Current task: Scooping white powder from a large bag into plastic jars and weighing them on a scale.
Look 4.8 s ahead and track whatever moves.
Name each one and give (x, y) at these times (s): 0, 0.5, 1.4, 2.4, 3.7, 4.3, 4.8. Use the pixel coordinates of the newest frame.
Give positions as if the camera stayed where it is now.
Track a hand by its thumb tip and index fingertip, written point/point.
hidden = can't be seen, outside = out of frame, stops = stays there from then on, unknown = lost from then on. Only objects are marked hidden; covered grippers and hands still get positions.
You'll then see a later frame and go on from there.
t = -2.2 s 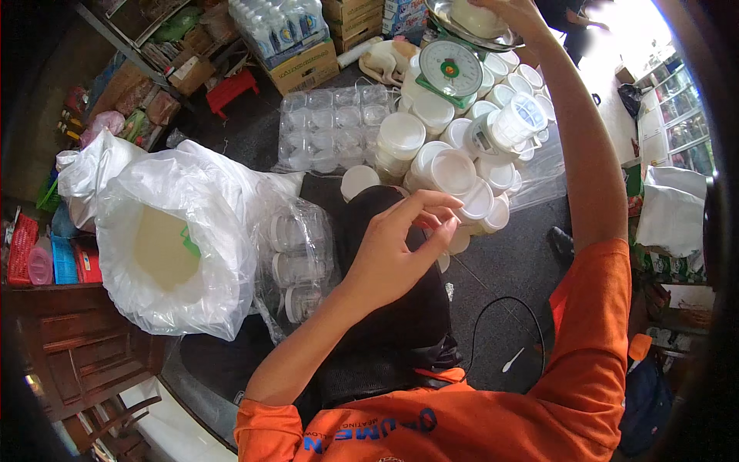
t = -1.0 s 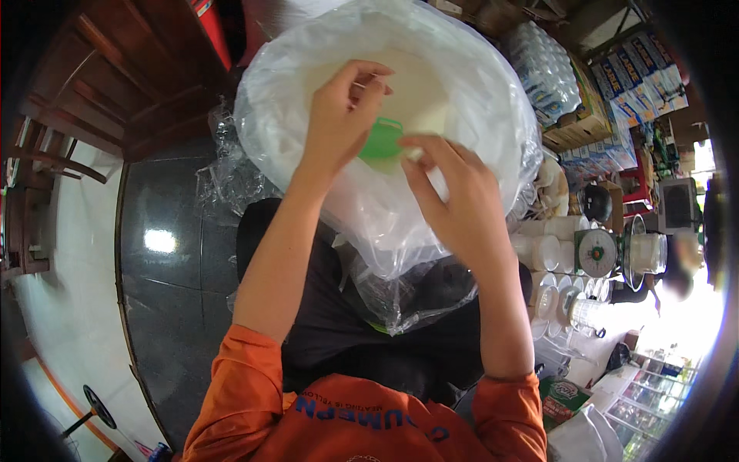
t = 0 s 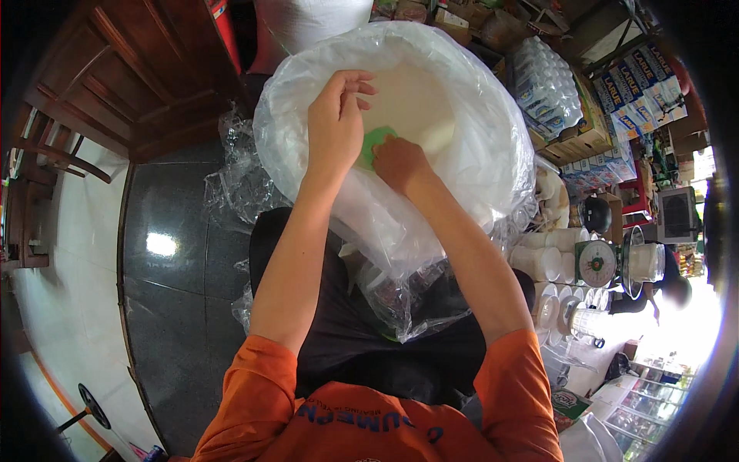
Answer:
green plastic scoop cup: (375, 147) (398, 117) (678, 281) (661, 270) hidden (681, 293) (540, 176)
left hand: (350, 95)/(374, 78) (351, 92)/(373, 74) (512, 292)/(531, 279) (552, 314)/(562, 300) unknown
right hand: (382, 157)/(386, 156) (422, 124)/(422, 133) (672, 307)/(672, 296) (672, 278)/(672, 281) (673, 279)/(673, 283) (688, 298)/(688, 301) (600, 233)/(577, 219)

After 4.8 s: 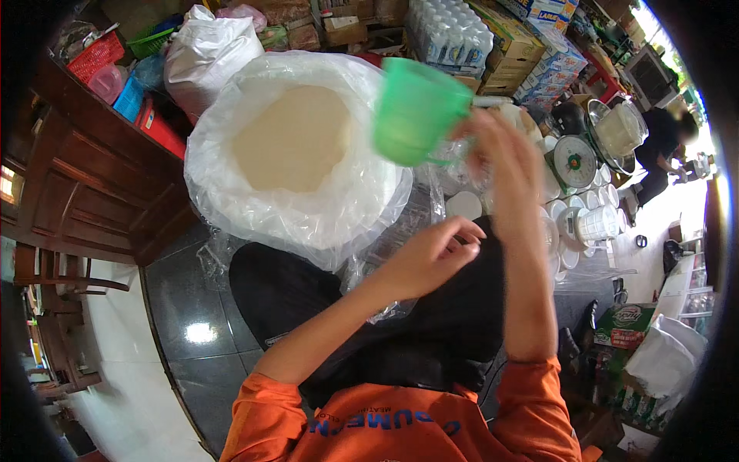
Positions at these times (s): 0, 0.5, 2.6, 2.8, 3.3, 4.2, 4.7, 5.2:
green plastic scoop cup: (418, 112) (304, 156) stops
clear plastic jar of powder: (620, 129) (620, 126) (493, 224) (484, 229) (488, 235) (512, 233) (495, 223) (493, 224)
white round jar lid: (544, 231) (544, 231) (544, 231) (544, 231) (542, 235) (507, 228) (491, 215) (486, 221)
left hand: (474, 249)/(475, 235) (464, 241)/(471, 233) (494, 269)/(502, 176) (492, 272)/(500, 195) (489, 274)/(493, 191) (502, 270)/(499, 194) (487, 265)/(480, 182) (487, 255)/(482, 178)
right hand: (481, 119)/(453, 124) (589, 111)/(624, 112) (497, 258)/(533, 198) (519, 260)/(568, 209) (525, 244)/(568, 228) (497, 254)/(498, 196) (486, 251)/(479, 192) (479, 234)/(479, 195)

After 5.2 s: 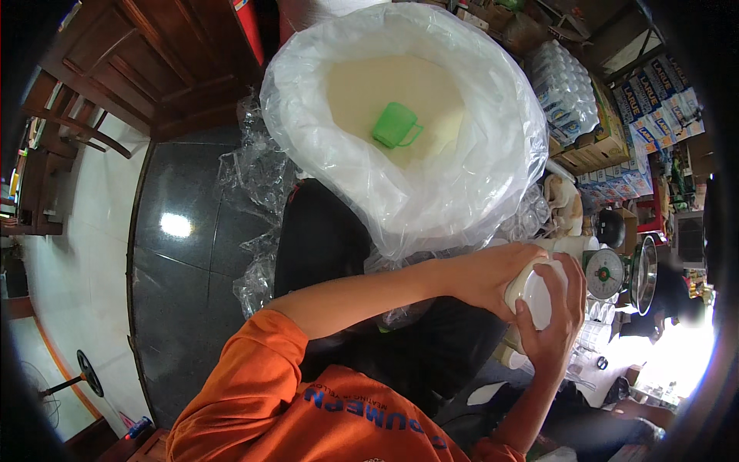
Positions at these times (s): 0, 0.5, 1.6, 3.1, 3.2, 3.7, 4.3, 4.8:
clear plastic jar of powder: (525, 291) (529, 288) (535, 290) (525, 357) (512, 373) (488, 356) (479, 348) (474, 340)
white round jar lid: (538, 295) (541, 289) (551, 296) (542, 373) (530, 387) (491, 363) (484, 353) (478, 341)
left hand: (516, 320)/(551, 254) (518, 322)/(548, 256) (527, 326)/(552, 258) (495, 343)/(539, 304) (499, 342)/(533, 312) (514, 339)/(532, 320) (518, 342)/(534, 326) (472, 384)/(490, 368)
right hand: (526, 302)/(546, 270) (526, 290)/(554, 256) (528, 306)/(560, 262) (522, 374)/(559, 350) (510, 384)/(542, 367) (479, 358)/(506, 364) (460, 363)/(479, 371) (455, 341)/(468, 339)

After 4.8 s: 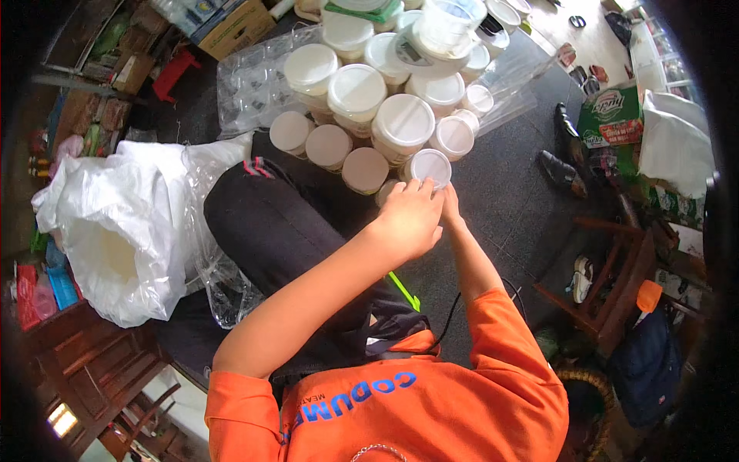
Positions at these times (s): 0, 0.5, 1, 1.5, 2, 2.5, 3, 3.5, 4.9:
left hand: (436, 231)/(436, 193) (427, 221)/(431, 175) stops
right hand: (422, 190)/(431, 173) (413, 190)/(434, 168) (414, 190)/(434, 172) (417, 199)/(445, 176) (415, 197)/(449, 168) (418, 201)/(447, 175) (446, 168)/(463, 151) (439, 168)/(449, 150) (442, 168)/(447, 155)

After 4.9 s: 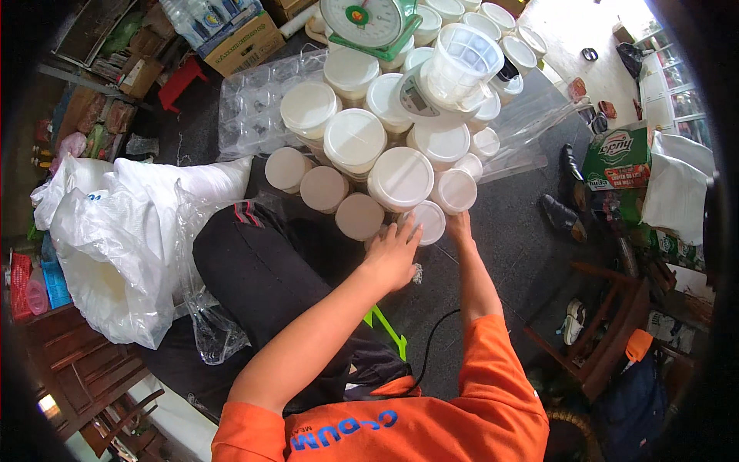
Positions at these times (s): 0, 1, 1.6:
left hand: (409, 269)/(417, 226) (425, 261)/(428, 227) (86, 312)/(71, 274)
right hand: (435, 208)/(440, 194) (463, 224)/(476, 222) (263, 256)/(273, 252)

